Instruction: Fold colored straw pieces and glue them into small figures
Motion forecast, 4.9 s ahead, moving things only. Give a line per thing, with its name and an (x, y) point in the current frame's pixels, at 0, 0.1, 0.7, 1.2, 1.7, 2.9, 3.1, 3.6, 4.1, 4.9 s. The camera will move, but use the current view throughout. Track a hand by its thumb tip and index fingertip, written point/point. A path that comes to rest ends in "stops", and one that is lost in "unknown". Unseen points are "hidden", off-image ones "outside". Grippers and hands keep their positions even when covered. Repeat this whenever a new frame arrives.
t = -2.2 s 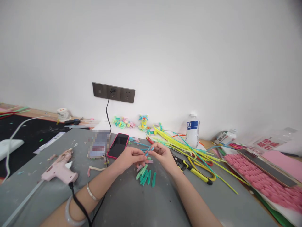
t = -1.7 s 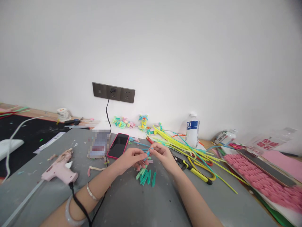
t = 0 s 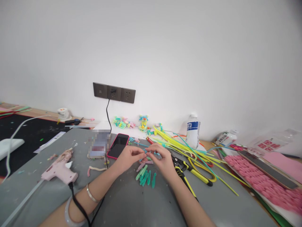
light blue pipe cleaner piece: hidden hidden hidden hidden hidden (148, 147) (145, 141) (148, 144) stops
left hand: (149, 155)/(147, 159) (149, 155)/(148, 159) (149, 156)/(142, 153) (149, 153)/(144, 154) (146, 148)/(144, 152) (143, 149)/(145, 146) (143, 147)/(143, 144) (145, 149)/(143, 151) (145, 150)/(141, 150) (144, 147)/(142, 147)
right hand: (147, 152)/(145, 151) (147, 153)/(145, 152) (148, 154)/(147, 157) (148, 151)/(148, 156) (149, 151)/(149, 153) (154, 153)/(153, 155) (153, 149)/(153, 151) (162, 140)/(157, 139) (172, 137)/(168, 141) (163, 140)/(159, 142)

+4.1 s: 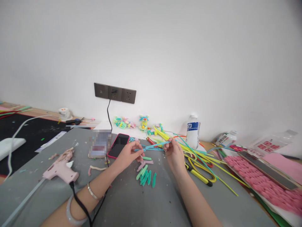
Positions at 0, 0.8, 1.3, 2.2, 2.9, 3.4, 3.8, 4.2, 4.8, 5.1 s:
light blue pipe cleaner piece: (153, 146) (151, 145) (153, 149) (154, 149) (155, 153) (153, 158) (155, 157) (155, 157) (155, 155) (154, 152)
left hand: (145, 150)/(141, 150) (145, 147)/(143, 147) (147, 151)/(146, 150) (146, 150)/(146, 152) (147, 151)/(147, 153) (145, 153)/(145, 156) (144, 151)/(146, 153) (144, 154)/(146, 157) (146, 153)/(144, 158) (149, 153)/(142, 157)
right hand: (172, 138)/(169, 142) (163, 140)/(159, 142) (149, 149)/(149, 150) (148, 150)/(149, 151) (147, 151)/(149, 155) (149, 153)/(150, 157) (148, 152)/(148, 155) (149, 151)/(150, 156) (147, 153)/(144, 155) (148, 152)/(148, 153)

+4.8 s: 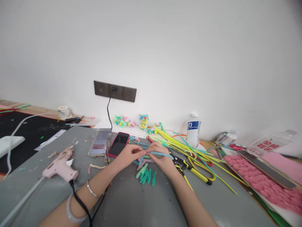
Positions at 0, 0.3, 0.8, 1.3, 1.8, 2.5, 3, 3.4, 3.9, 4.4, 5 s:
light blue pipe cleaner piece: (156, 153) (154, 150) (152, 157) (147, 160) (156, 150) (149, 154) (148, 154) (147, 153) (145, 155) (143, 153) (143, 151)
left hand: (147, 151)/(144, 157) (149, 152)/(142, 156) (146, 147)/(137, 152) (143, 144)/(139, 147) (147, 148)/(146, 153) (152, 164)/(152, 167) (150, 157)/(149, 161) (150, 154)/(145, 156) (148, 150)/(142, 153) (145, 145)/(139, 149) (143, 145)/(139, 147)
right hand: (147, 152)/(144, 153) (148, 151)/(148, 152) (146, 152)/(148, 157) (141, 158)/(142, 151) (150, 150)/(149, 152) (146, 158)/(148, 161) (148, 150)/(148, 154) (148, 150)/(147, 151) (149, 151)/(149, 154) (147, 153)/(144, 155) (145, 153)/(143, 153)

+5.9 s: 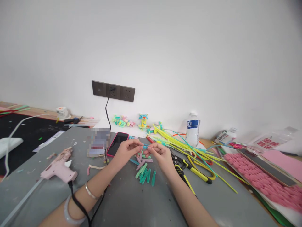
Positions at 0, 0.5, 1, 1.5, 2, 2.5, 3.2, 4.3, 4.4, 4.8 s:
light blue pipe cleaner piece: (145, 148) (144, 148) (145, 147) (146, 147) (142, 150) (142, 151) (143, 149) (143, 158) stops
left hand: (145, 148)/(144, 147) (144, 149)/(144, 148) (147, 150)/(145, 151) (147, 148)/(146, 153) (145, 145)/(141, 149) (143, 143)/(140, 146) (142, 143)/(140, 146) (147, 157)/(147, 161) (148, 157)/(148, 163) (149, 159)/(147, 162)
right hand: (147, 147)/(148, 150) (146, 150)/(147, 151) (150, 147)/(150, 151) (152, 146)/(152, 149) (148, 150)/(150, 155) (146, 153)/(144, 157) (148, 153)/(144, 155) (147, 152)/(145, 155) (147, 153)/(145, 156) (146, 152)/(146, 154)

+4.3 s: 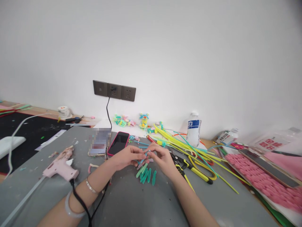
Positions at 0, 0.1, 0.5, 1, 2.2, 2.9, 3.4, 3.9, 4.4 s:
light blue pipe cleaner piece: (135, 161) (135, 161) (135, 161) (135, 161) (135, 161) (135, 161) (134, 158) (146, 150) (145, 152)
light blue pipe cleaner piece: (144, 158) (144, 160) (144, 160) (145, 158) (144, 162) (138, 145) (139, 145) (143, 150) (143, 151)
left hand: (148, 156)/(147, 161) (148, 157)/(148, 162) (149, 158)/(148, 162) (148, 155)/(146, 160) (149, 156)/(148, 163) (140, 142)/(140, 145) (139, 140)/(138, 142) (146, 148)/(145, 150) (146, 149)/(144, 150)
right hand: (147, 151)/(145, 154) (148, 152)/(145, 156) (146, 152)/(147, 153) (149, 149)/(148, 153) (147, 153)/(147, 156) (143, 152)/(143, 154) (137, 158)/(137, 160) (146, 148)/(148, 153) (145, 150)/(147, 154)

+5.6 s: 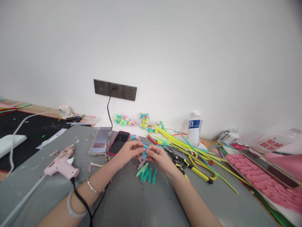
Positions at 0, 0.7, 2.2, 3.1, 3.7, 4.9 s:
light blue pipe cleaner piece: (145, 152) (144, 155) (137, 154) (140, 158) (138, 153) (133, 170)
light blue pipe cleaner piece: (144, 151) (144, 151) (146, 146) (146, 144) (145, 148) (143, 147)
left hand: (147, 149)/(146, 150) (148, 149)/(147, 149) (143, 148)/(144, 148) (147, 147)/(144, 150) (144, 141)/(143, 147) (145, 150)/(142, 147)
right hand: (145, 150)/(147, 154) (144, 151)/(147, 155) (155, 147)/(152, 145) (152, 145)/(152, 148) (144, 152)/(144, 159) (147, 149)/(146, 151)

